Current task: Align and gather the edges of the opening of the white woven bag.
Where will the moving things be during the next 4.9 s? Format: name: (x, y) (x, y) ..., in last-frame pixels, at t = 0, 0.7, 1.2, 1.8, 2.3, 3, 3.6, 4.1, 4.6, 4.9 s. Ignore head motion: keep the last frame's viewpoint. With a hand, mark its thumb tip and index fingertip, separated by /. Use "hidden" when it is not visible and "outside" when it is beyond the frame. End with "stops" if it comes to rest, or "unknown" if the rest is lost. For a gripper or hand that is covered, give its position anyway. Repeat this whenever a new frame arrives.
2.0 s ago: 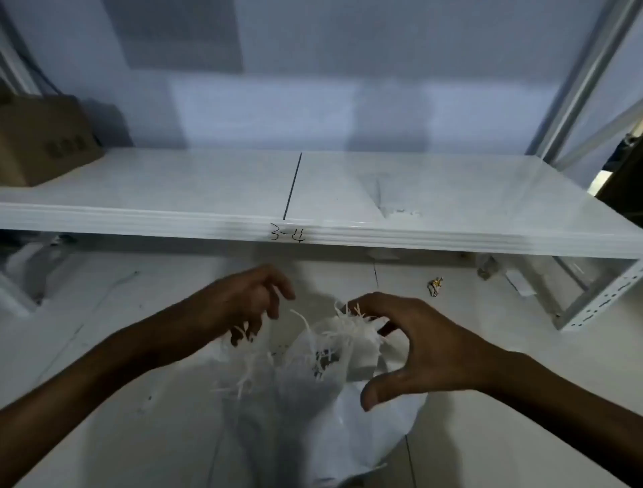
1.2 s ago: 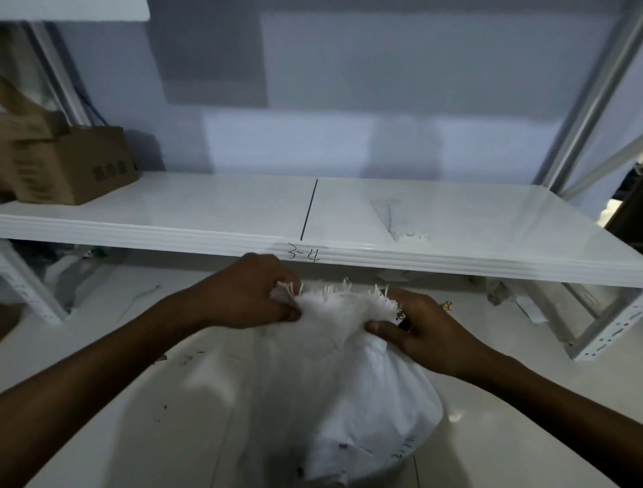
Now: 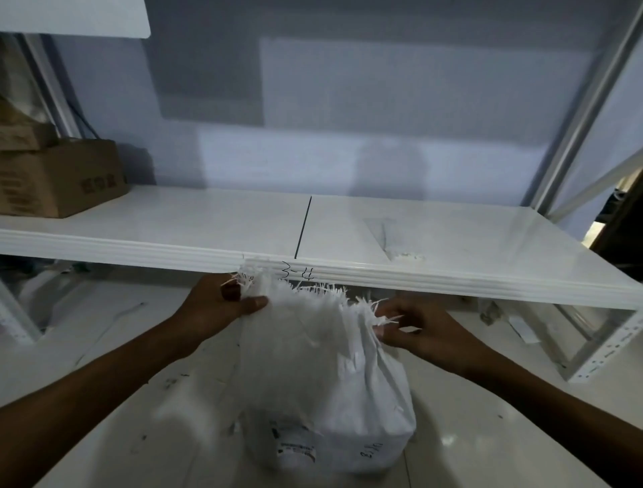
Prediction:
white woven bag: (321, 374) (324, 359) (322, 358) (328, 361) (327, 363) (330, 362) (332, 365) (331, 371) (332, 379) (332, 383)
left hand: (268, 302)/(256, 302) (238, 286)/(219, 295) (241, 283)/(235, 292) (244, 277)/(253, 265) (296, 290)/(274, 282) (285, 275)/(289, 285) (298, 272)/(306, 283) (330, 293)/(312, 293) (326, 299)/(323, 288) (330, 298)/(333, 298)
right hand: (372, 334)/(372, 315) (447, 284)/(429, 290) (407, 306)/(410, 306) (416, 283)/(403, 282) (375, 294)/(385, 279) (384, 292)/(376, 284) (374, 296)/(364, 276) (336, 298)/(347, 289) (350, 310)/(346, 307) (347, 311)/(337, 294)

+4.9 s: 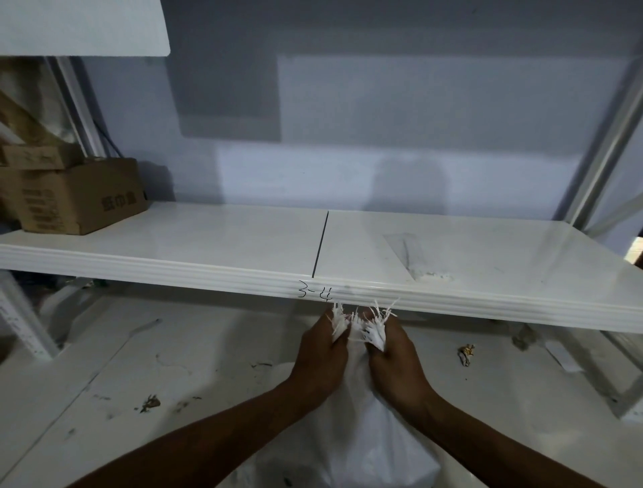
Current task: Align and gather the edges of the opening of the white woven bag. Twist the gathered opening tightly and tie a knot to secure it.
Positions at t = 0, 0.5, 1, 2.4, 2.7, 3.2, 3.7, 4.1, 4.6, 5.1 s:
white woven bag: (354, 421) (355, 425) (356, 428) (350, 423) (366, 416) (383, 409) (391, 398) (395, 398) (395, 402) (397, 406)
left hand: (350, 323)/(353, 322) (359, 300)/(374, 314) (383, 310)/(390, 314) (338, 314)/(340, 320) (358, 298)/(359, 304) (362, 288)/(370, 312) (372, 302)/(374, 317) (380, 304)/(385, 318) (384, 302)/(382, 321) (388, 296)/(384, 324)
right hand: (369, 337)/(358, 318) (361, 305)/(341, 304) (387, 296)/(348, 297) (367, 335)/(355, 338) (375, 319)/(362, 324) (416, 298)/(412, 300) (436, 272)/(443, 274) (435, 263)/(436, 270) (438, 272)/(434, 285) (465, 293)/(453, 307)

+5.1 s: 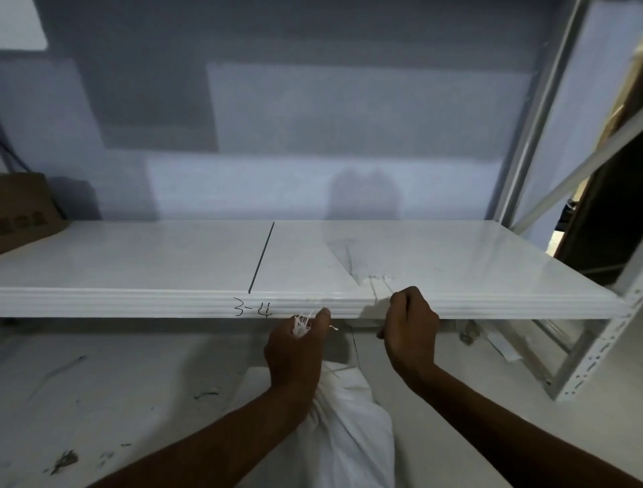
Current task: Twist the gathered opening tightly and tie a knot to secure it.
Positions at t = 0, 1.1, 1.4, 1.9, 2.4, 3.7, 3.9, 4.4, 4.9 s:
white woven bag: (337, 425) (330, 440) (326, 443) (321, 449) (321, 455) (304, 479) (305, 480) (302, 476) (305, 473)
white zip tie: (389, 289) (344, 354) (361, 372) (343, 386) (341, 404) (322, 387) (319, 361) (327, 356) (321, 355)
left hand: (324, 306)/(321, 337) (330, 316)/(327, 335) (322, 313)/(321, 335) (312, 316)/(312, 337) (304, 312)/(308, 334) (292, 306)/(297, 332) (288, 307)/(297, 331) (280, 304)/(297, 329) (266, 302)/(297, 324)
right hand: (401, 296)/(392, 311) (355, 360)/(349, 362) (344, 371)/(339, 373) (323, 388)/(315, 393) (324, 383)/(310, 395) (305, 420)/(297, 433) (298, 418)/(298, 413) (293, 414)/(300, 399) (290, 411)/(322, 369)

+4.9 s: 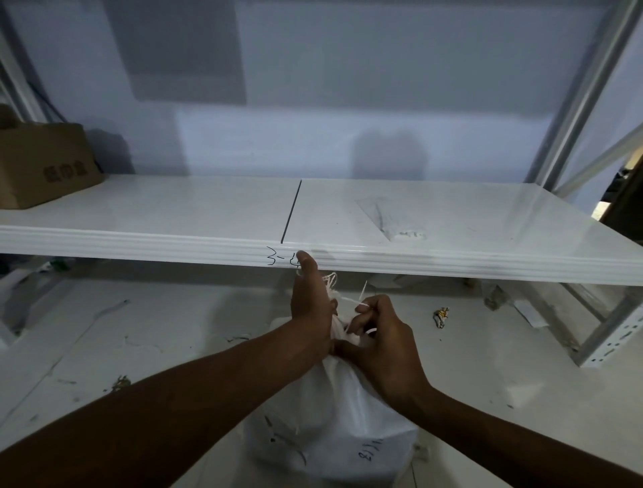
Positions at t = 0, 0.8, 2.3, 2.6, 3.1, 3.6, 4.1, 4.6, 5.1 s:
white woven bag: (337, 402) (332, 401) (331, 397) (331, 398) (333, 399) (333, 386) (336, 392) (328, 392) (333, 396)
left hand: (301, 249)/(328, 274) (317, 258)/(340, 274) (319, 257)/(336, 273) (323, 256)/(344, 261) (324, 259)/(338, 279) (330, 262)/(349, 274) (335, 269)/(354, 277) (317, 295)/(325, 292) (341, 326)/(335, 308)
right hand: (324, 348)/(354, 314) (330, 345)/(357, 306) (342, 324)/(351, 307) (345, 324)/(352, 306) (337, 338)/(340, 310) (336, 334)/(334, 323) (339, 333)/(335, 335) (337, 328)/(347, 344) (348, 321)/(349, 338)

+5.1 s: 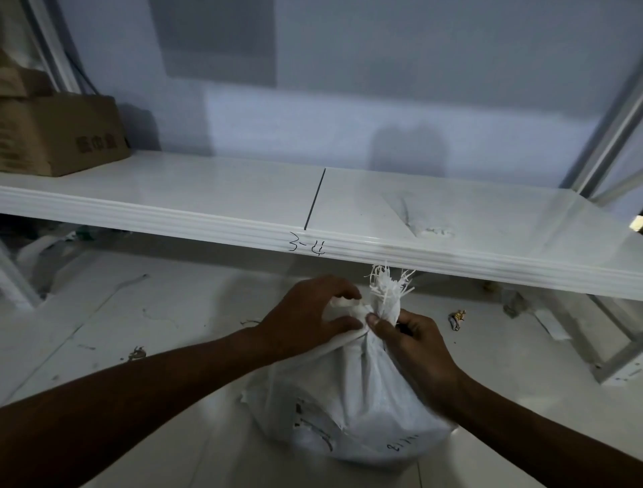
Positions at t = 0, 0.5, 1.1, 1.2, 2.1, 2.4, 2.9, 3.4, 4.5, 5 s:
white woven bag: (350, 387) (351, 393) (355, 397) (355, 397) (350, 406) (354, 408) (354, 415) (354, 420) (360, 429) (360, 434)
white zip tie: hidden hidden hidden hidden hidden hidden hidden (350, 334) (348, 344) (350, 348)
left hand: (362, 318)/(357, 300) (360, 306)/(357, 306) (351, 306)/(351, 313) (359, 312)/(359, 318) (348, 317)/(350, 316) (355, 321)/(359, 319) (355, 328)/(359, 320) (354, 327)/(356, 320) (347, 338)/(351, 329) (344, 338)/(346, 326)
right hand: (370, 314)/(368, 331) (368, 322)/(361, 333) (364, 322)/(354, 319) (364, 323)/(355, 332) (363, 332)/(345, 333) (364, 337)/(355, 337) (369, 333)/(356, 337) (358, 317)/(343, 317) (369, 336)/(371, 353) (373, 341)/(374, 360)

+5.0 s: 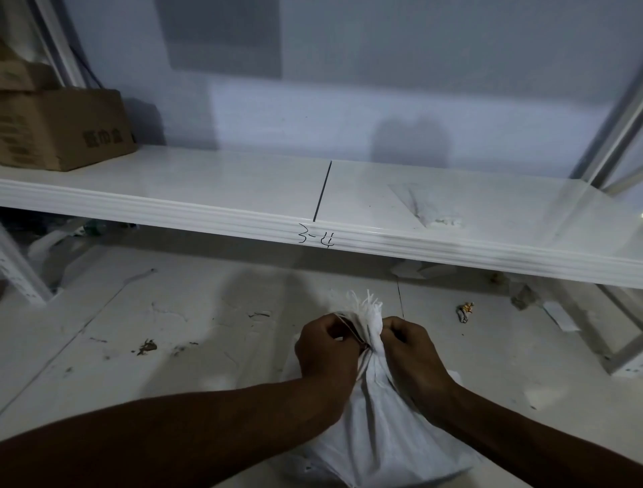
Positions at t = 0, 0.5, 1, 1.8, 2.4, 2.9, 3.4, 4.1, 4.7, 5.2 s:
white zip tie: (362, 338) (361, 342) (362, 343) (366, 343) (369, 341) (366, 345) (365, 345) (366, 345) (362, 355) (363, 357)
left hand: (355, 328)/(357, 316) (368, 337)/(366, 332) (370, 338)/(368, 333) (369, 336)/(372, 334) (370, 333)/(374, 332) (368, 334)/(372, 335) (366, 333)/(372, 334) (368, 338)/(376, 341) (365, 341)/(371, 344) (372, 341)/(368, 332)
right hand: (384, 331)/(386, 349) (385, 335)/(381, 354) (387, 335)/(384, 357) (391, 333)/(384, 351) (391, 331)/(380, 347) (390, 332)/(377, 348) (393, 334)/(387, 354) (389, 332)/(379, 350) (391, 344)/(384, 356) (383, 341)/(373, 359)

